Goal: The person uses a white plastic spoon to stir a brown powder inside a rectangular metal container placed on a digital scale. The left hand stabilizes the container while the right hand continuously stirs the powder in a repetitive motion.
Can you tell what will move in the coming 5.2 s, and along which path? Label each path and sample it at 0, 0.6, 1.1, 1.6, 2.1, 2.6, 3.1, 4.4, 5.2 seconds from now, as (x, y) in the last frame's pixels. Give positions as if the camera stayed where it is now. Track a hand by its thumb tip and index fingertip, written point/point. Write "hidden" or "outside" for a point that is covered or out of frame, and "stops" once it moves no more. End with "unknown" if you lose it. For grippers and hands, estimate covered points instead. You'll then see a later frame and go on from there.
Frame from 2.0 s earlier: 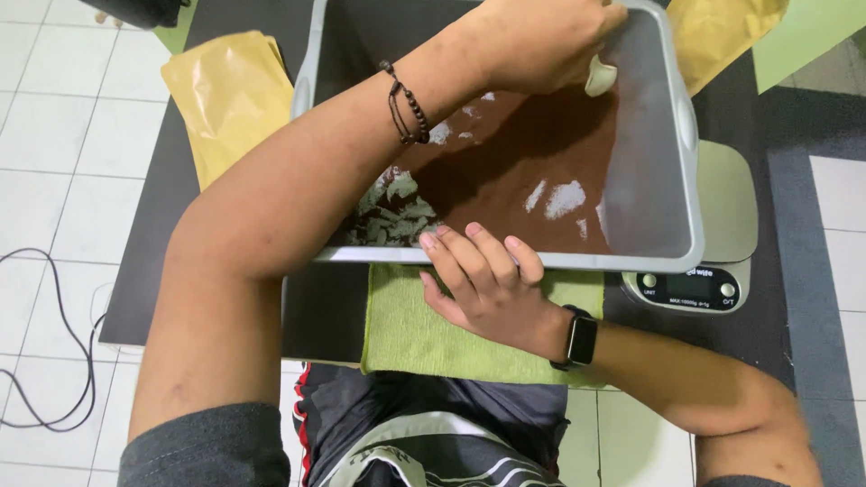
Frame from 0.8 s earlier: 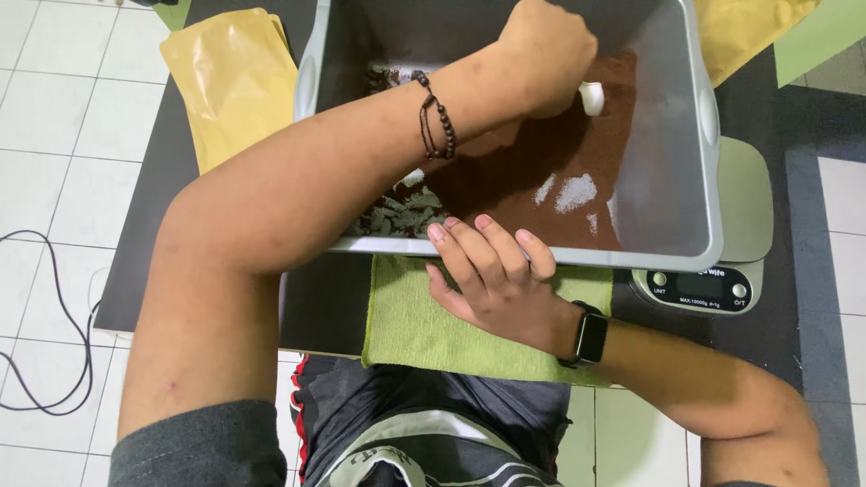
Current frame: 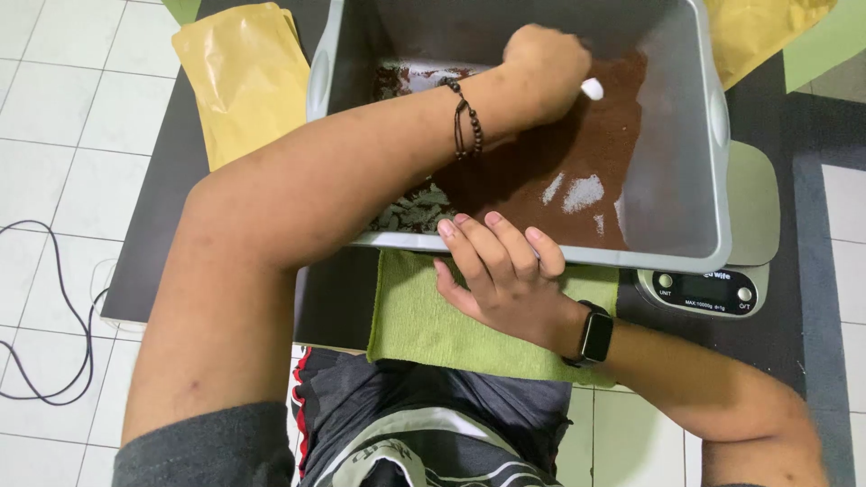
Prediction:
white plastic spoon: (591, 89) (587, 78) (633, 88) (602, 121) (596, 109) (590, 78) (584, 85) (592, 42) hidden
left hand: (559, 82)/(566, 82) (561, 75)/(561, 70) (625, 74)/(601, 88) (581, 89)/(573, 92) (563, 81)/(558, 87) (579, 54)/(566, 43) (560, 61)/(559, 69) (611, 44)/(550, 46) (539, 99)/(534, 90)

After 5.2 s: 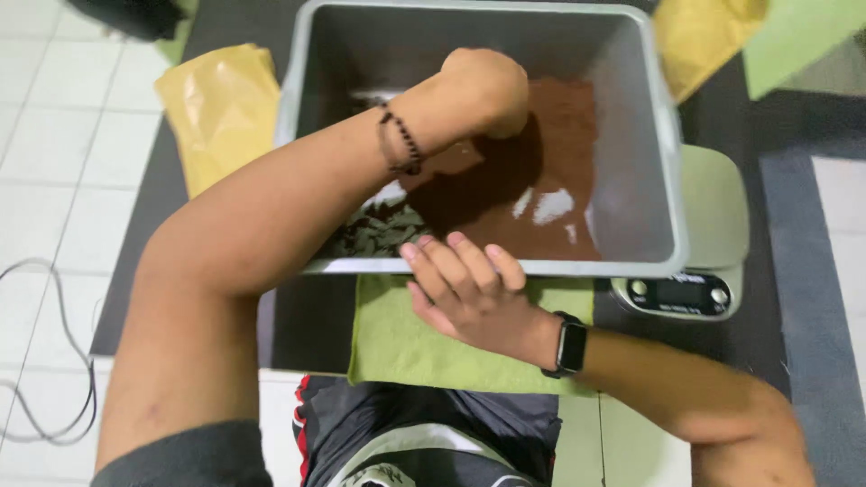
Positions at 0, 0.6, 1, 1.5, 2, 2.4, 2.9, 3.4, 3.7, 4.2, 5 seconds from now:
white plastic spoon: hidden hidden (557, 98) (568, 88) (574, 91) (569, 120) (569, 147) (573, 98) (566, 103) (573, 168) (576, 132)
left hand: (504, 120)/(500, 111) (504, 99)/(488, 112) (531, 84)/(527, 80) (533, 85)/(535, 94) (542, 74)/(538, 85) (544, 94)/(542, 95) (554, 115)/(550, 108) (562, 71)/(555, 69) (549, 77)/(546, 72) (579, 123)/(570, 119) (581, 104)/(566, 93)

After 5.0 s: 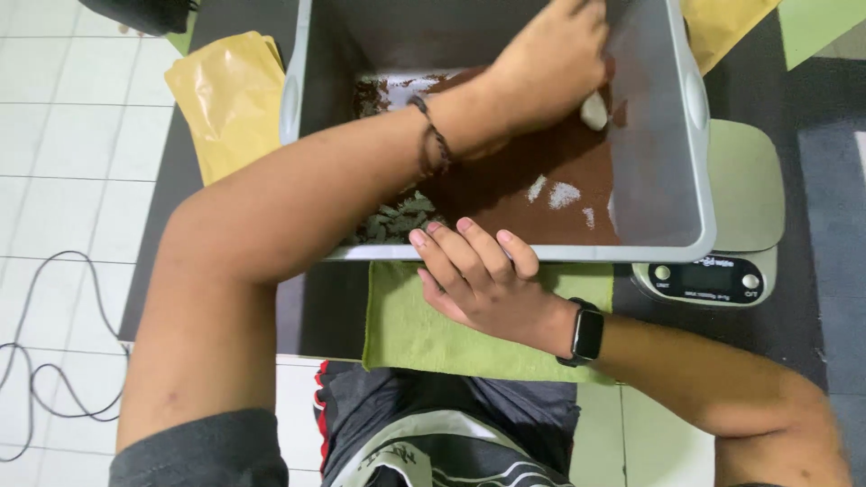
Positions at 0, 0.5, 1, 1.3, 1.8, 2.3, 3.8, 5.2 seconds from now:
white plastic spoon: (594, 110) (594, 79) (572, 81) (559, 83) (538, 85) (582, 81) hidden (480, 102)
left hand: (601, 79)/(584, 68) (580, 45)/(577, 41) unknown

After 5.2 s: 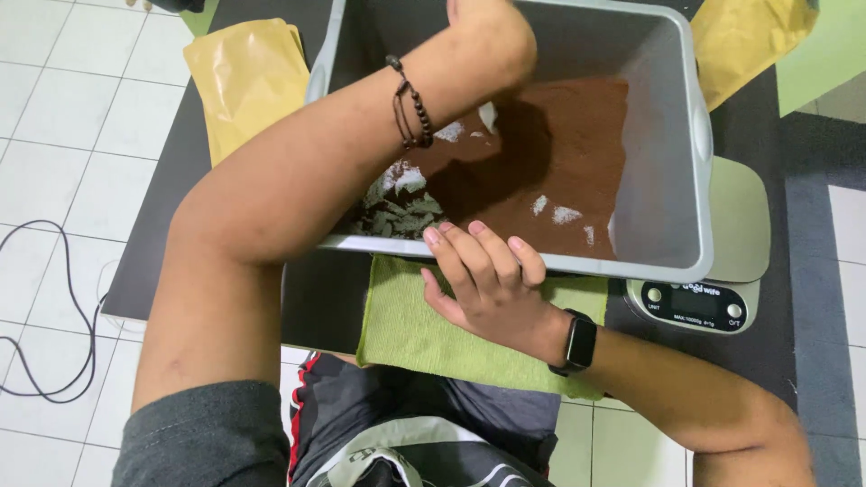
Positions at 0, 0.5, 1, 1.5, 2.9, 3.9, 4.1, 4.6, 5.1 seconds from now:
white plastic spoon: (487, 116) (566, 136) (590, 129) (590, 102) (579, 108) (589, 105) (591, 105) (644, 117) (593, 184)
gray rectangular tub: (507, 124) (507, 126) (510, 121) (505, 124) (504, 124) (502, 128) (506, 124) (521, 139) (525, 149)
left hand: (514, 101)/(498, 90) (564, 99)/(559, 110) (583, 95)/(577, 105) (584, 73)/(579, 73) (571, 97)/(563, 84) (590, 77)/(578, 79) (573, 77)/(568, 91) (627, 113)/(621, 98) (592, 144)/(579, 147)
right hand: (423, 270)/(432, 231) (422, 271)/(432, 234) (424, 269)/(432, 230) (421, 273)/(431, 233) (422, 272)/(429, 233) (418, 274)/(428, 235) (423, 269)/(427, 232) (536, 299)/(519, 241) (472, 292)/(524, 264)

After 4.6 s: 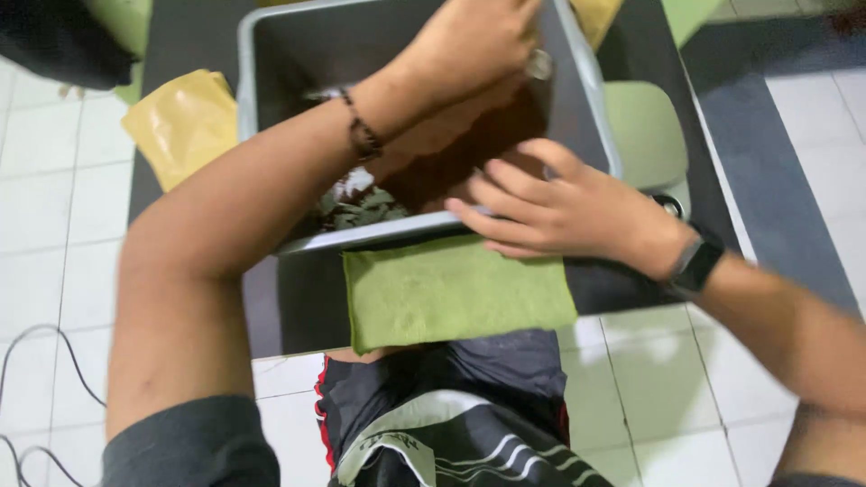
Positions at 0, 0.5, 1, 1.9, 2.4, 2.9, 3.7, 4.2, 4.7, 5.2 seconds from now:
white plastic spoon: (539, 64) (521, 135) (500, 86) hidden hidden (405, 88) (491, 128) (514, 89) (508, 74) hidden
gray rectangular tub: (426, 111) (431, 118) (425, 103) (429, 91) (427, 86) (433, 87) (433, 93) (418, 107) (411, 105) (409, 107)
left hand: (523, 64)/(514, 53) (509, 100)/(499, 106) (484, 61)/(484, 73) unknown
right hand: (483, 244)/(451, 198) (425, 253)/(462, 217) (390, 237)/(436, 218) (402, 223)/(413, 199) (405, 224)/(405, 196) (408, 217)/(410, 201) (405, 226)/(410, 204) (400, 234)/(404, 209) stops

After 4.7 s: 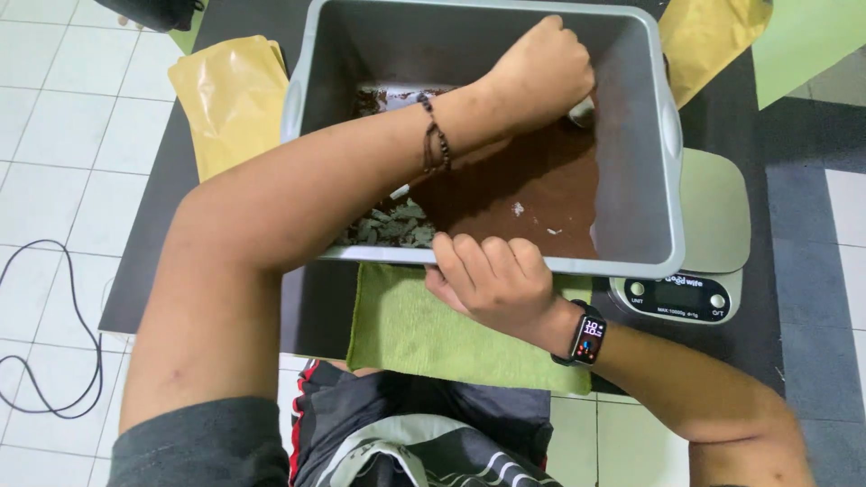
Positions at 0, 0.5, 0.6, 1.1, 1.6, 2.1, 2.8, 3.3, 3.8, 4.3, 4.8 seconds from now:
white plastic spoon: (582, 111) hidden hidden hidden (510, 74) (530, 87) (560, 105) (564, 106) (568, 107) (573, 107) (571, 145)
left hand: (565, 82)/(557, 98) (570, 74)/(556, 88) (575, 75)/(563, 81) (543, 68)/(541, 75) (505, 84)/(505, 55) (526, 88)/(524, 69) (570, 79)/(554, 88) (561, 59)/(557, 73) (575, 73)/(556, 82) (575, 77)/(566, 87) (588, 109)/(576, 120)

